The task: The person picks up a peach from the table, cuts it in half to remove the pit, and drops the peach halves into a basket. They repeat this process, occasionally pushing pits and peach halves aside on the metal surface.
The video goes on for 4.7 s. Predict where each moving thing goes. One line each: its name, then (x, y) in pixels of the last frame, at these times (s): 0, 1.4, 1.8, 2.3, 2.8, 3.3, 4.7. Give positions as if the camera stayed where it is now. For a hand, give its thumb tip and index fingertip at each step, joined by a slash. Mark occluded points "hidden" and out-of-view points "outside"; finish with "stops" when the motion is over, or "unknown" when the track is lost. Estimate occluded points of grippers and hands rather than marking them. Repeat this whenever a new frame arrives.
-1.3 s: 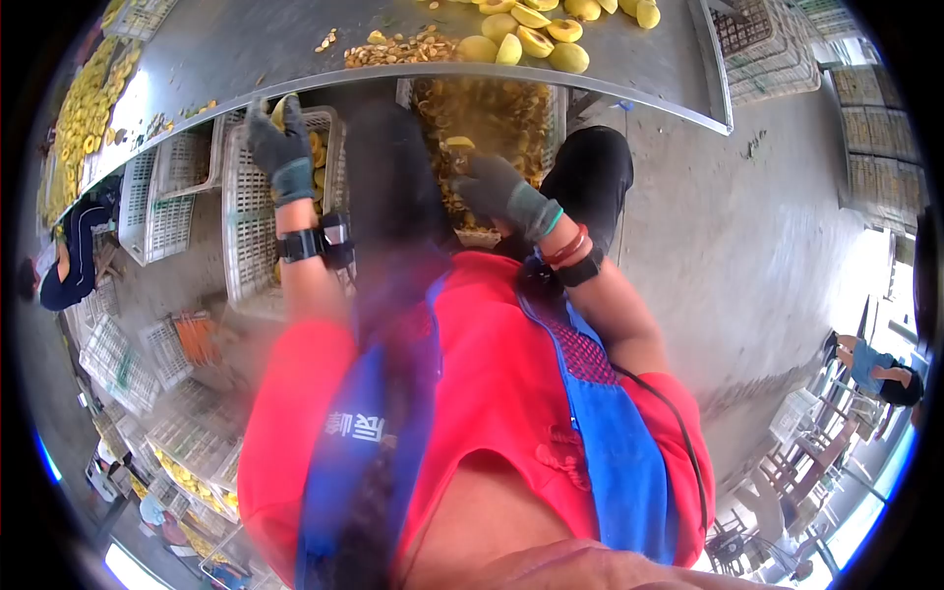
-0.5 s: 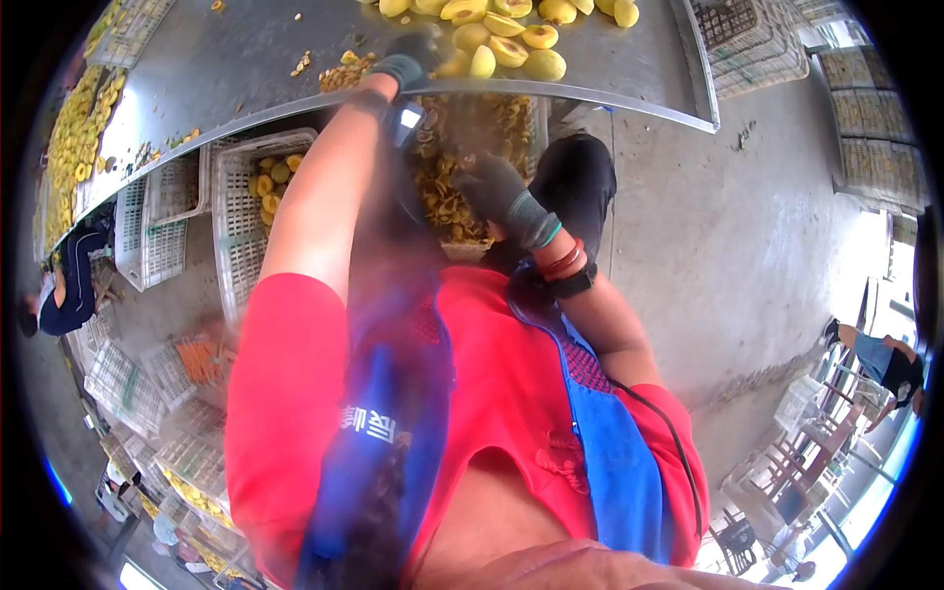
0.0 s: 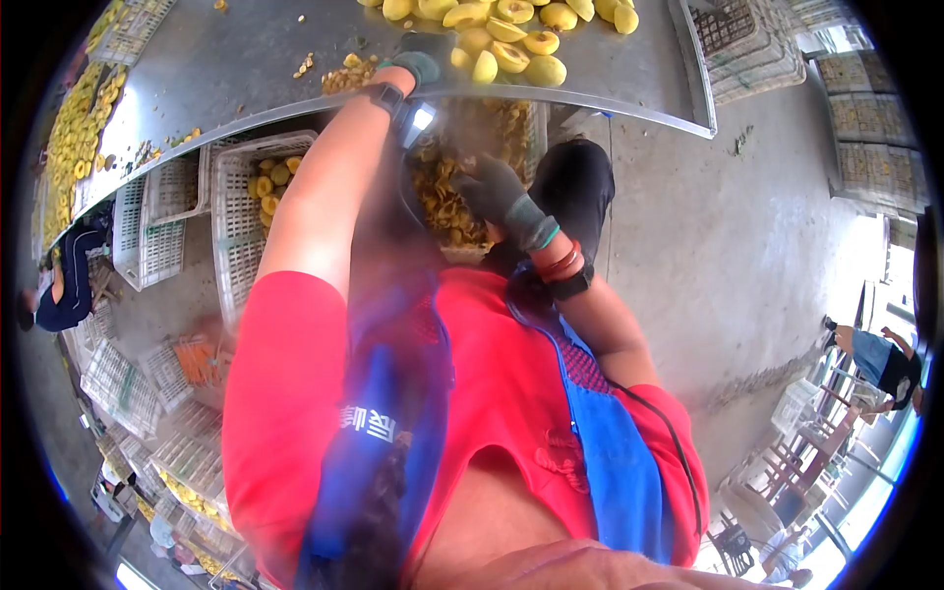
small pitting knife: (466, 162) (519, 127) (513, 130) (483, 143) hidden hidden hidden
yellow peach half: (459, 62) (454, 133) (456, 139) (426, 130) (447, 125) (443, 125) (260, 186)
left hand: (459, 69)/(452, 43) (441, 132)/(426, 80) (459, 135)/(456, 110) (420, 116)/(419, 90) (441, 132)/(440, 96) (444, 133)/(442, 102) (318, 104)/(300, 90)
right hand: (454, 178)/(464, 180) (492, 133)/(492, 125) (485, 145)/(494, 127) (460, 161)/(471, 145) (446, 178)/(449, 171) (441, 172)/(442, 166) (439, 204)/(453, 212)

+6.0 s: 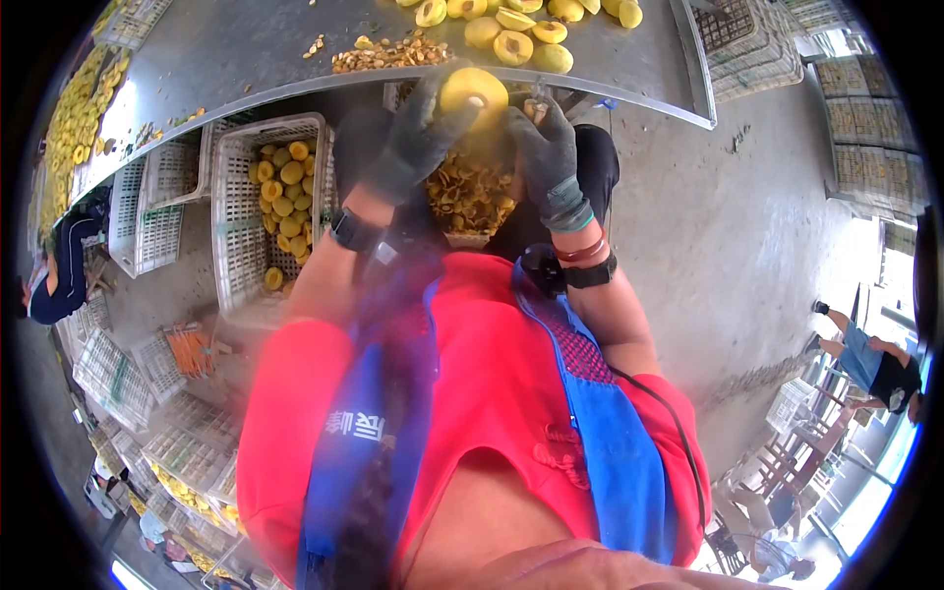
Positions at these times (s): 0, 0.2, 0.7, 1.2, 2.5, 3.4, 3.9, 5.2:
small pitting knife: (533, 109) (507, 128) (517, 112) (480, 126) (487, 185) (505, 157) (512, 146) hidden
yellow peach half: (513, 46) (513, 46) (513, 46) (513, 46) (513, 46) (513, 46) (521, 49) (468, 106)
left hand: (476, 107)/(464, 66) (467, 103)/(447, 59) (472, 102)/(448, 64) (448, 87)/(449, 67) (459, 115)/(475, 94) (387, 50)/(371, 26) (514, 54)/(510, 32) (468, 107)/(461, 81)
right hand: (510, 113)/(509, 104) (483, 141)/(487, 135) (491, 117)/(502, 111) (461, 146)/(467, 143) (463, 167)/(470, 179) (456, 158)/(470, 168) (497, 150)/(502, 163) (473, 159)/(470, 168)

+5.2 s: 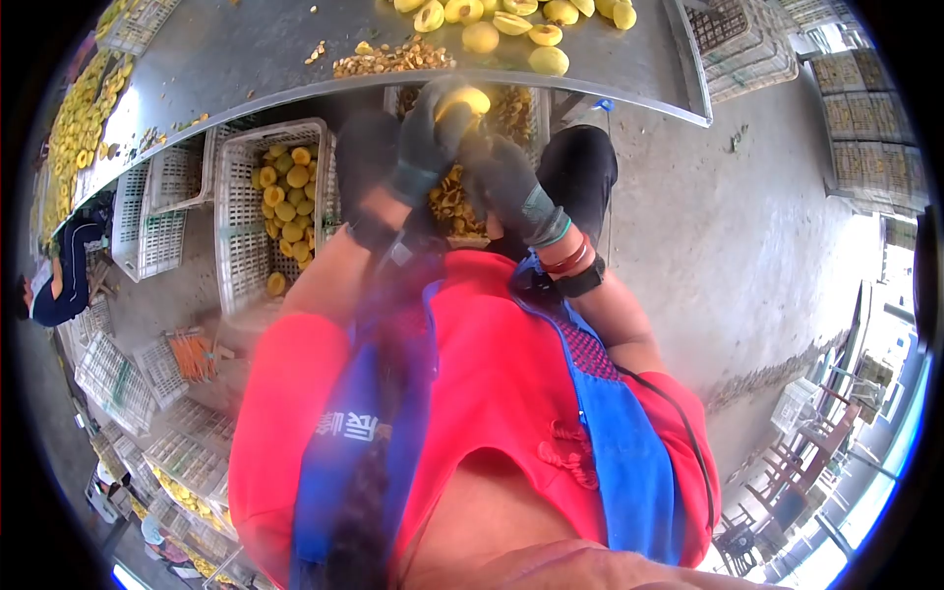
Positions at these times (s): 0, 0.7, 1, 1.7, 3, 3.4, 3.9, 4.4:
small pitting knife: hidden hidden hidden (475, 198) (487, 142) (485, 126) (486, 108) hidden
yellow peach half: (463, 103) (452, 111) (450, 112) (441, 128) hidden hidden hidden hidden
yellow peach half: (481, 38) (481, 38) (481, 38) (481, 38) (465, 11) (442, 36) (471, 85) (476, 92)
left hand: (464, 106)/(458, 82) (454, 126)/(451, 90) (455, 128)/(449, 93) (439, 130)/(452, 101) (483, 48)/(472, 20) (415, 51)/(421, 34) (440, 74)/(466, 64) (461, 85)/(465, 69)
right hand: (470, 156)/(467, 166) (457, 161)/(453, 167) (453, 161)/(452, 162) (443, 179)/(451, 190) (477, 157)/(480, 156) (469, 137)/(479, 140) (467, 129)/(480, 123) (460, 147)/(464, 136)

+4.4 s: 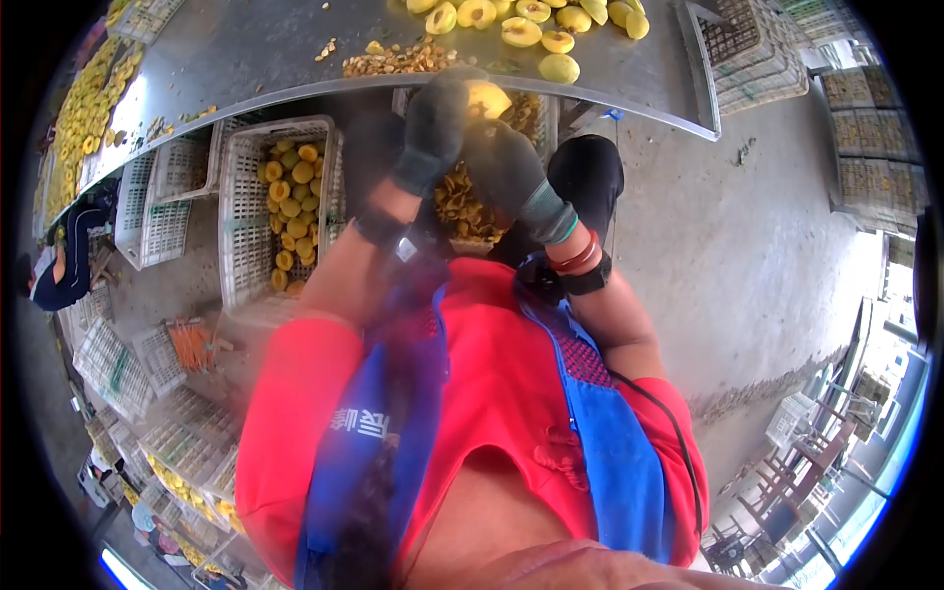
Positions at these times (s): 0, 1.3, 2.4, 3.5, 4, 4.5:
small pitting knife: hidden (462, 169) (519, 141) (514, 139) (507, 144) (503, 142)
yellow peach half: (485, 100) (278, 129) hidden hidden hidden hidden
yellow peach half: (521, 31) (521, 31) (526, 30) (487, 92) (473, 104) (475, 109)
left hand: (470, 92)/(475, 75) (334, 53)/(318, 45) (521, 31)/(520, 10) (481, 83)/(491, 70) (467, 87)/(481, 81) (477, 108)/(472, 79)
right hand: (468, 153)/(471, 142) (451, 190)/(461, 190) (506, 148)/(511, 143) (494, 142)/(496, 148) (481, 152)/(482, 155) (481, 155)/(479, 164)

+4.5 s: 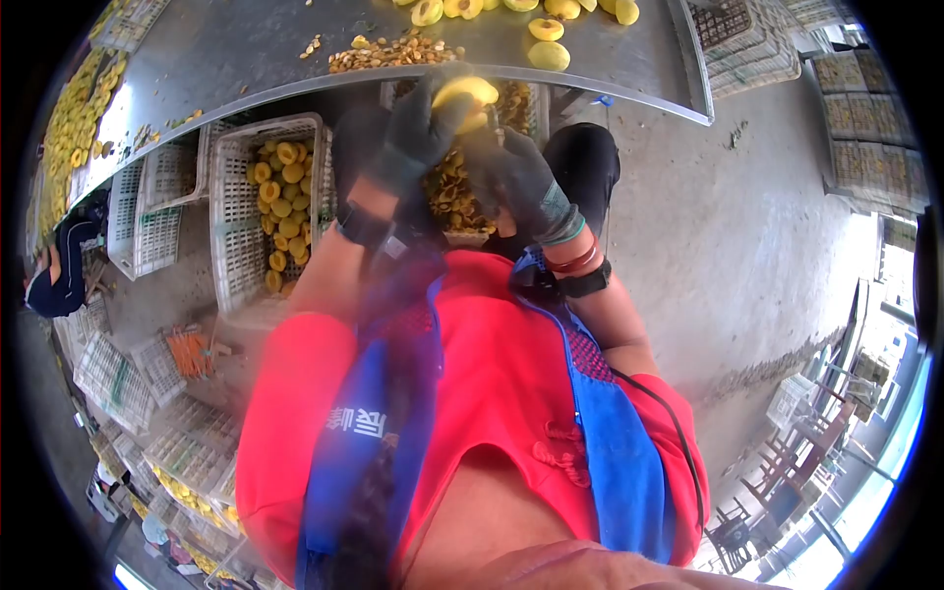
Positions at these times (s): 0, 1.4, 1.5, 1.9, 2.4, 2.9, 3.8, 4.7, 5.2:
small pitting knife: (496, 133) (456, 163) (456, 164) (518, 146) (537, 138) hidden hidden (477, 159) (466, 160)
yellow peach half: (466, 100) (271, 102) (265, 116) hidden hidden hidden hidden hidden hidden
greenish-yellow peach half: (549, 56) (549, 56) (549, 56) (549, 56) (510, 38) (484, 80) (488, 99) (476, 125) (306, 88)
yellow peach half: (546, 28) (546, 28) (546, 28) (550, 25) (509, 13) stops
left hand: (468, 99)/(462, 70) (282, 94)/(263, 89) (278, 91)/(255, 85) (543, 50)/(564, 25) (514, 56)/(520, 30) (460, 67)/(478, 55) (491, 98)/(484, 77) (478, 112)/(484, 102) (299, 79)/(278, 78)
right hand: (473, 146)/(472, 156) (448, 184)/(465, 179) (448, 183)/(465, 174) (505, 151)/(513, 146) (521, 145)/(527, 151) (500, 125)/(513, 121) (486, 150)/(480, 140) (467, 178)/(464, 185) (457, 182)/(465, 193)

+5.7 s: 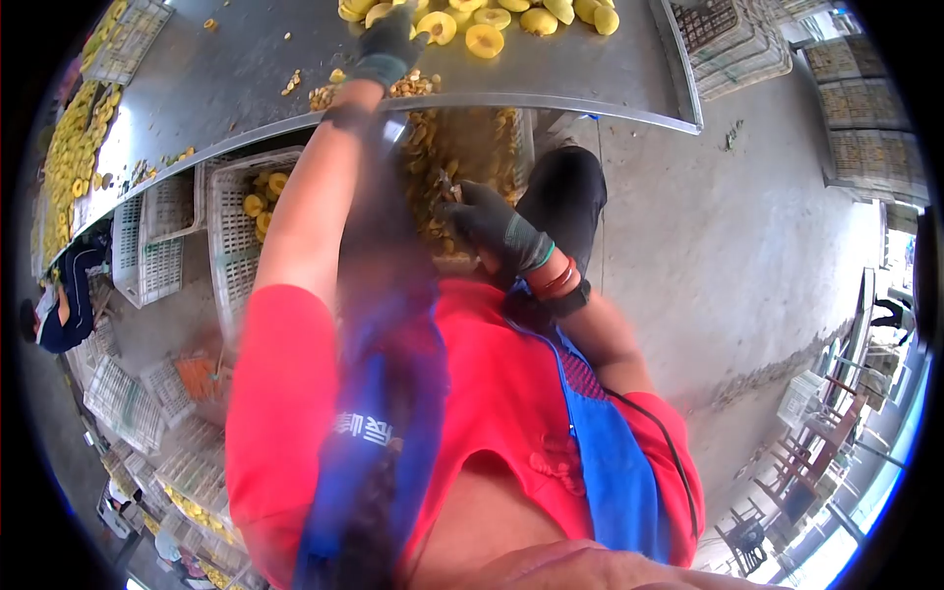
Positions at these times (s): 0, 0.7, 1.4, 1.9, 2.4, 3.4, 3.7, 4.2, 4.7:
small pitting knife: (451, 189) hidden hidden hidden hidden (426, 192) (434, 181) (461, 166) hidden
yellow peach half: (437, 28) (437, 60) (456, 125) (443, 133) (439, 134) (241, 150) hidden hidden hidden
yellow peach half: (402, 41) (402, 41) (402, 41) (402, 41) (402, 41) (402, 41) (402, 41) (430, 40) (436, 99)
left hand: (424, 30)/(414, 4) (435, 59)/(441, 49) (452, 132)/(441, 100) (438, 139)/(434, 106) (432, 143)/(431, 113) (251, 138)/(232, 137) (368, 50)/(344, 48) (433, 45)/(414, 26) (443, 105)/(427, 70)
right hand: (442, 206)/(447, 215) (466, 156)/(477, 154) (456, 175)/(455, 174) (442, 188)/(442, 191) (436, 187)/(442, 177) (420, 218)/(427, 223) (425, 205)/(438, 219) (452, 185)/(459, 177) (451, 166)/(463, 170)

